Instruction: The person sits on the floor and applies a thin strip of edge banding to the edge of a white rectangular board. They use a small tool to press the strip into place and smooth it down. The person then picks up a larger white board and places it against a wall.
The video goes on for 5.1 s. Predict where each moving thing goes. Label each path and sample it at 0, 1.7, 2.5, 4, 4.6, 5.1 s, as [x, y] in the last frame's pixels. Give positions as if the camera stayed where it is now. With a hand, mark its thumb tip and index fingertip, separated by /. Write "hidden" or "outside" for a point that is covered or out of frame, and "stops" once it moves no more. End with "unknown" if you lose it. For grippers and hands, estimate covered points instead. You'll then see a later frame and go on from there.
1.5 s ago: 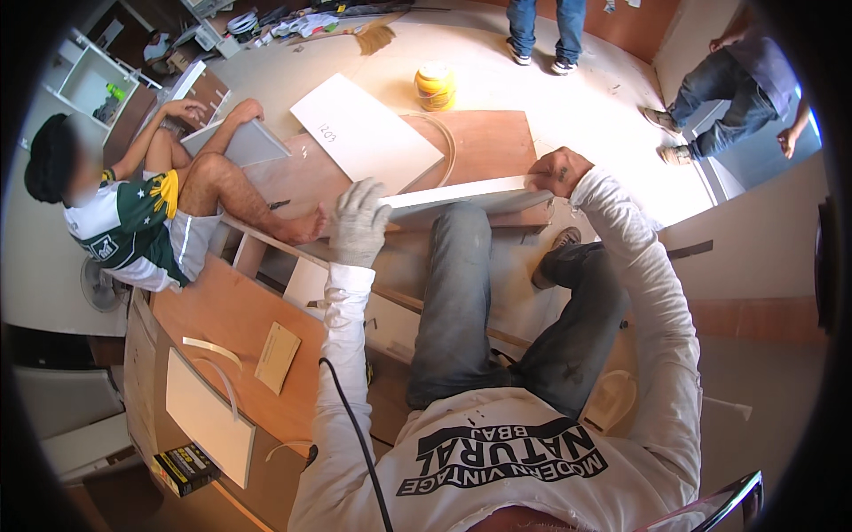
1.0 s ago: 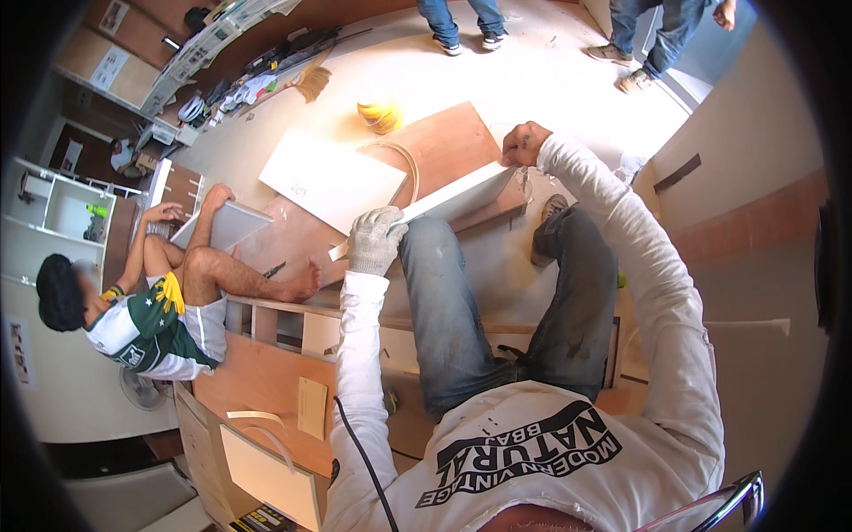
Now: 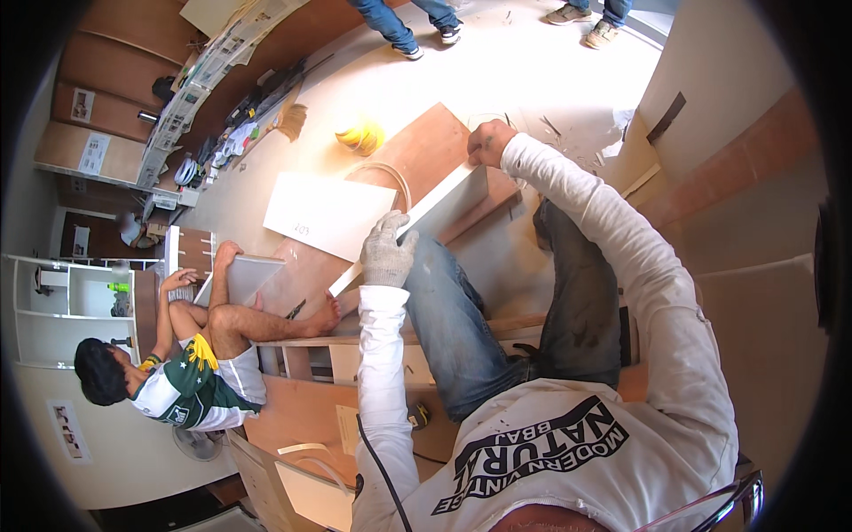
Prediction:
white rectangular board with two hinge holes: [437, 213] [405, 231] [441, 215] [429, 227] [426, 229] [461, 176]
left hand: [412, 235]/[407, 221] [469, 178]/[467, 176] [402, 239]/[372, 216] [347, 217]/[314, 213] [334, 275]/[306, 282] [397, 272]/[366, 266]
right hand: [474, 164]/[472, 154] [494, 146]/[485, 143] [506, 177]/[472, 146] [418, 165]/[415, 121] [432, 150]/[417, 122] [549, 91]/[535, 75]

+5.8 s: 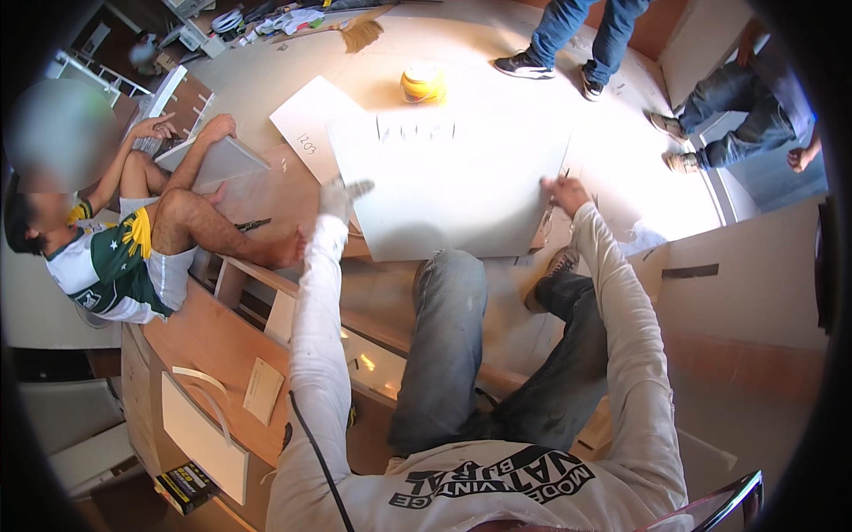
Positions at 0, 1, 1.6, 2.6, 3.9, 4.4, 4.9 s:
white rectangular board with two hinge holes: [450, 184] [468, 252] [463, 241] [462, 222] stops
white edge banding strip: [268, 484] [268, 484] [268, 484] [282, 509] [244, 521] [481, 425] [406, 316]
left hand: [371, 182]/[365, 173] [388, 231]/[392, 245] [337, 248]/[352, 251] [281, 469]/[278, 467] [288, 486]/[289, 481] [409, 449]/[414, 434] [368, 315]/[373, 291]
right hand: [544, 181]/[547, 185] [540, 223]/[538, 223] [536, 217]/[536, 215] [610, 166]/[607, 165] [613, 170]/[613, 164] [442, 447]/[411, 420] [480, 333]/[454, 311]

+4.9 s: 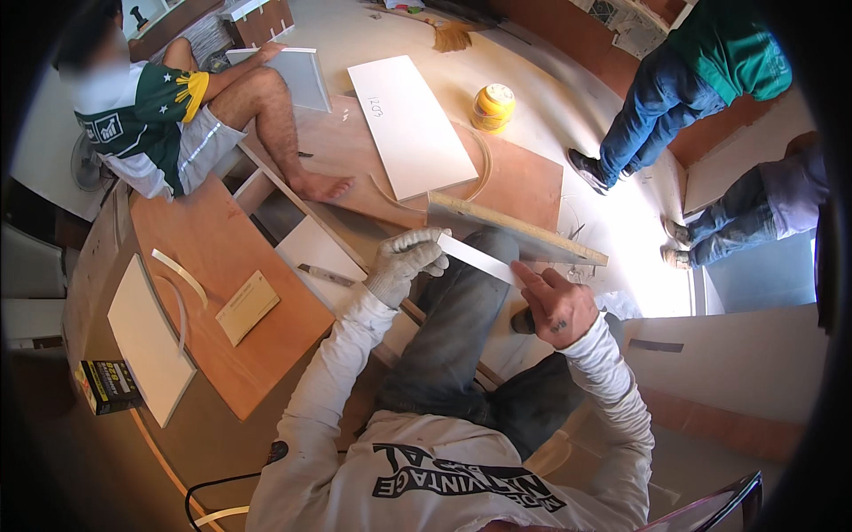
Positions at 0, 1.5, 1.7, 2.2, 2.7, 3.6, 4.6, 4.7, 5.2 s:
white rectangular board with two hinge holes: [513, 234] [513, 234] [513, 234] [513, 234] [513, 234] [495, 235] [484, 230] stops
white edge banding strip: [479, 259] [467, 212] [464, 211] [464, 211] [463, 209] [532, 233] stops
left hand: [435, 251]/[444, 235] [440, 211]/[433, 188] [439, 212]/[433, 190] [436, 216]/[437, 192] [434, 209]/[437, 188] [414, 207]/[419, 190] stops
right hand: [531, 294]/[522, 266] [505, 232]/[504, 221] [499, 230]/[500, 219] [499, 227]/[504, 219] [501, 228]/[498, 214] [599, 255]/[598, 256] [594, 262]/[595, 254] stops

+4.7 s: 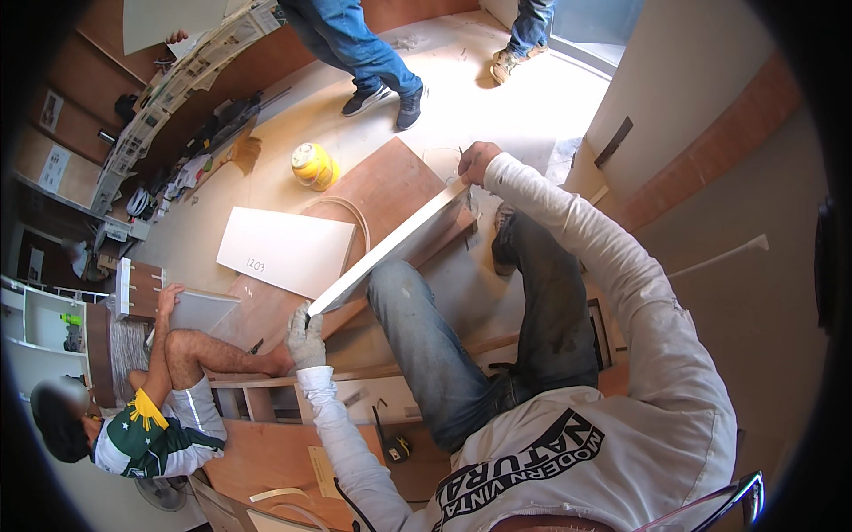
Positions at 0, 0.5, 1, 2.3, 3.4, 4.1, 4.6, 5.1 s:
white rectangular board with two hinge holes: [397, 253] [397, 253] [395, 253] [392, 252] [421, 227] [364, 273] [371, 265] [401, 245]
white edge banding strip: [390, 245] [389, 243] [389, 245] [385, 246] [421, 218] [361, 268] [361, 258] [399, 238]
left hand: [316, 317]/[308, 306] [316, 316]/[308, 305] [316, 318]/[307, 306] [317, 312]/[305, 302] [451, 267]/[446, 256] [334, 313]/[309, 316] [324, 309]/[311, 296] [323, 312]/[316, 303]
right hand: [466, 181]/[461, 175] [468, 181]/[462, 175] [466, 179]/[462, 173] [477, 170]/[477, 166] [486, 160]/[489, 154] [379, 244]/[352, 232] [343, 295]/[326, 287] [340, 306]/[327, 291]

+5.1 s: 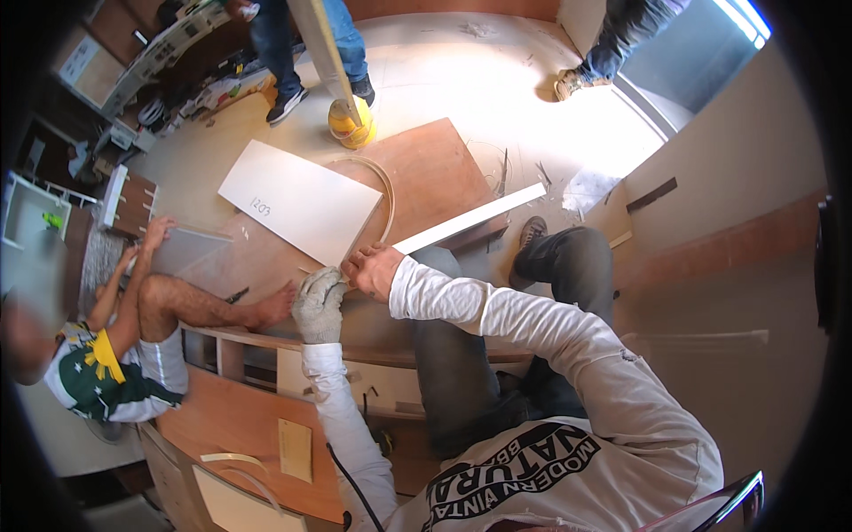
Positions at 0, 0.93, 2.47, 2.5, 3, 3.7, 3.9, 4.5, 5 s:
white rectangular board with two hinge holes: [446, 237] [438, 240] [425, 239] [419, 239] [442, 235] [453, 233] [441, 231] [399, 241] [425, 243]
white edge banding strip: [446, 229] [438, 233] [425, 232] [418, 232] [439, 223] [448, 220] [442, 214] [407, 234] [425, 231]
left hand: [340, 288]/[336, 276] [337, 291]/[331, 278] [532, 155]/[520, 132] [524, 160]/[510, 138] [424, 203]/[407, 192] [396, 206]/[384, 206] [391, 203]/[377, 205] [505, 174]/[495, 156] [329, 236]/[300, 223]
right hand: [359, 285]/[348, 265] [446, 257]/[442, 205] [529, 181]/[521, 186] [528, 181]/[518, 187] [528, 181]/[518, 184] [486, 245]/[511, 214] [466, 280]/[469, 258] [445, 304]/[438, 295] [466, 292]/[463, 275]

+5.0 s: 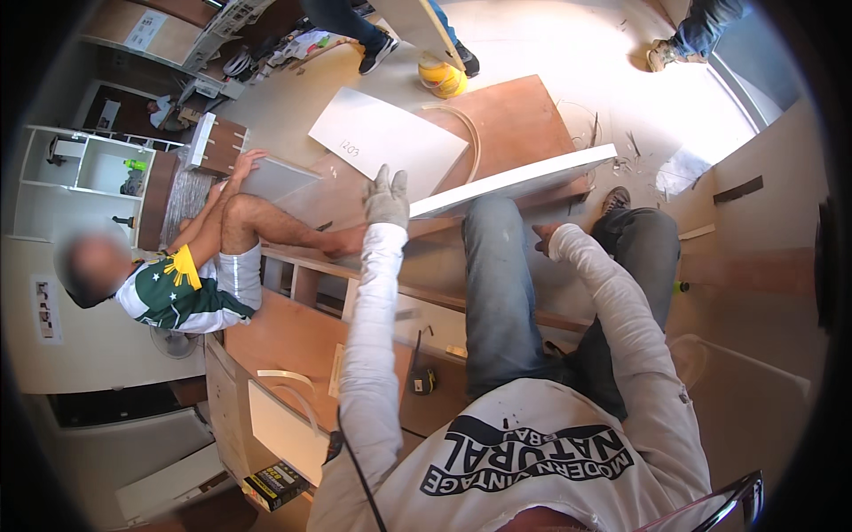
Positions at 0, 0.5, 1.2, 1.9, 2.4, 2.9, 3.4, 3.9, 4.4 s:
white rectangular board with two hinge holes: [503, 192] [512, 182] [496, 190] [478, 199] [508, 189] [505, 188] [520, 185] [489, 158] [491, 156]
white edge banding strip: [503, 180] [512, 169] [494, 180] [471, 192] [500, 179] [502, 179] [519, 175] [483, 125] [479, 122]
left hand: [410, 173]/[384, 159] [438, 149]/[401, 126] [623, 105]/[585, 66] [365, 144]/[335, 140] [443, 127]/[406, 111] [597, 122]/[560, 86] [508, 182]/[467, 133] [425, 178]/[414, 166] [424, 170]/[411, 161]
right hand: [538, 248]/[539, 231] [548, 245]/[551, 226] [543, 242]/[545, 228] [519, 178]/[525, 182] [538, 166]/[542, 176] [567, 222]/[569, 218] [589, 179]/[612, 144] [558, 127]/[571, 108] [563, 110]/[574, 95]

